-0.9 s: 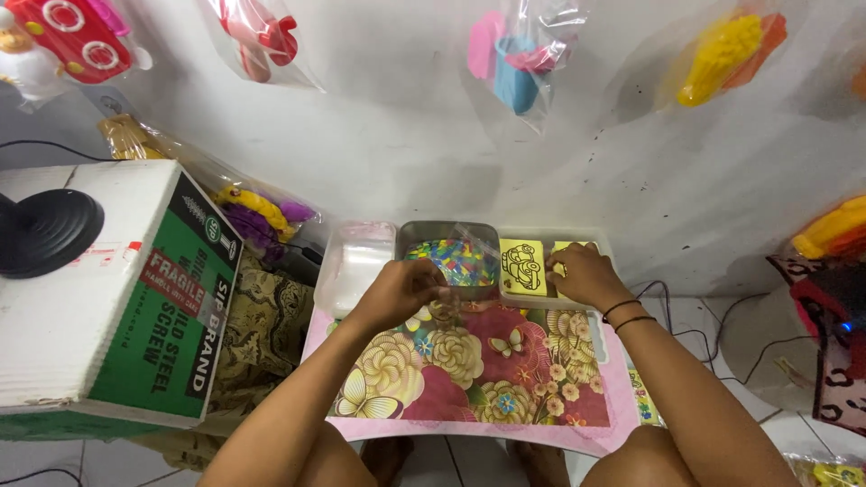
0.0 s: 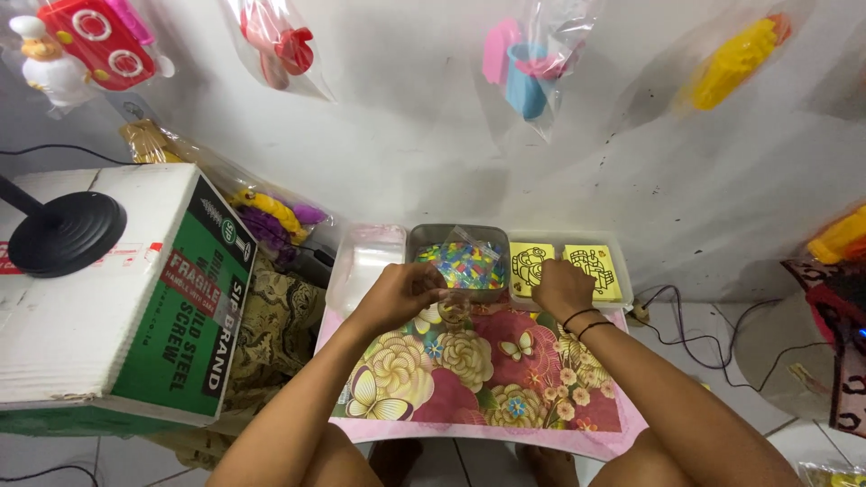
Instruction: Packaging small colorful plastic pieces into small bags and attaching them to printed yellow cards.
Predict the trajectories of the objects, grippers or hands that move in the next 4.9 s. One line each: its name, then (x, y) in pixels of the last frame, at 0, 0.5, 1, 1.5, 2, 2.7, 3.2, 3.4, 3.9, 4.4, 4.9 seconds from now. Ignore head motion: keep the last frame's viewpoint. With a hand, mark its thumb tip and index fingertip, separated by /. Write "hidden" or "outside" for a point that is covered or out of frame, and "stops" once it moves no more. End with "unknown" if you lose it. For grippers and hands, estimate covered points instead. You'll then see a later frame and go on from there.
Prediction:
yellow card with car drawing: (530, 266) (531, 260) (541, 238) (538, 234) (528, 258) (516, 301) (513, 295) (518, 295) (499, 296) (490, 284) (485, 284)
small clear plastic bag: (456, 287) (458, 289) (454, 293) (454, 293) (456, 297) (460, 311) (473, 314) (471, 318) (481, 309) (471, 307) (474, 302)
left hand: (439, 298)/(441, 291) (441, 302)/(443, 297) (440, 310)/(439, 300) (443, 312)/(440, 304) (444, 317)/(443, 307) (445, 325)/(451, 318) (460, 322)/(458, 319) (446, 272)/(449, 304) (458, 312)/(457, 303) (452, 293)/(450, 293) (455, 287)/(454, 286)
right hand: (540, 287)/(550, 284) (545, 278)/(558, 267) (565, 256)/(552, 228) (557, 244)/(546, 229) (540, 255)/(545, 237) (518, 296)/(511, 271) (523, 291)/(519, 290) (528, 302)/(518, 298) (510, 312)/(503, 312) (521, 273)/(520, 226) (520, 268)/(512, 245)

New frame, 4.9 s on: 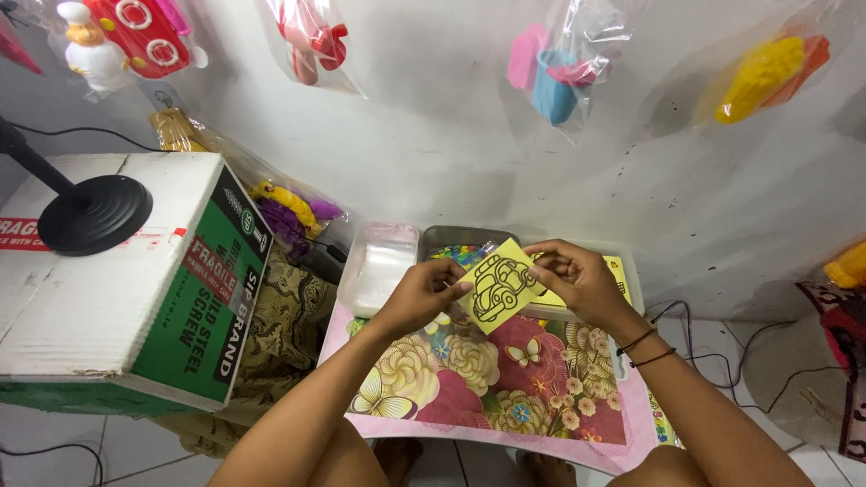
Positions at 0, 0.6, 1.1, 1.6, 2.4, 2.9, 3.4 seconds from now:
yellow card with car drawing: (499, 285) (474, 324) (461, 305) (417, 286) (419, 290) (423, 290) (432, 293)
small clear plastic bag: (487, 303) (474, 321) (467, 297) (425, 275) (427, 281) (430, 279) (441, 281)
left hand: (469, 286)/(467, 286) (478, 289)/(475, 289) (461, 313)/(460, 271) (412, 296)/(413, 259) (416, 299)/(418, 263) (417, 299)/(419, 264) (427, 297)/(426, 263)
right hand: (535, 271)/(528, 248) (504, 310)/(497, 289) (496, 287)/(494, 279) (491, 301)/(480, 290) (479, 317)/(473, 316) (487, 309)/(486, 302) (508, 352)/(503, 350)

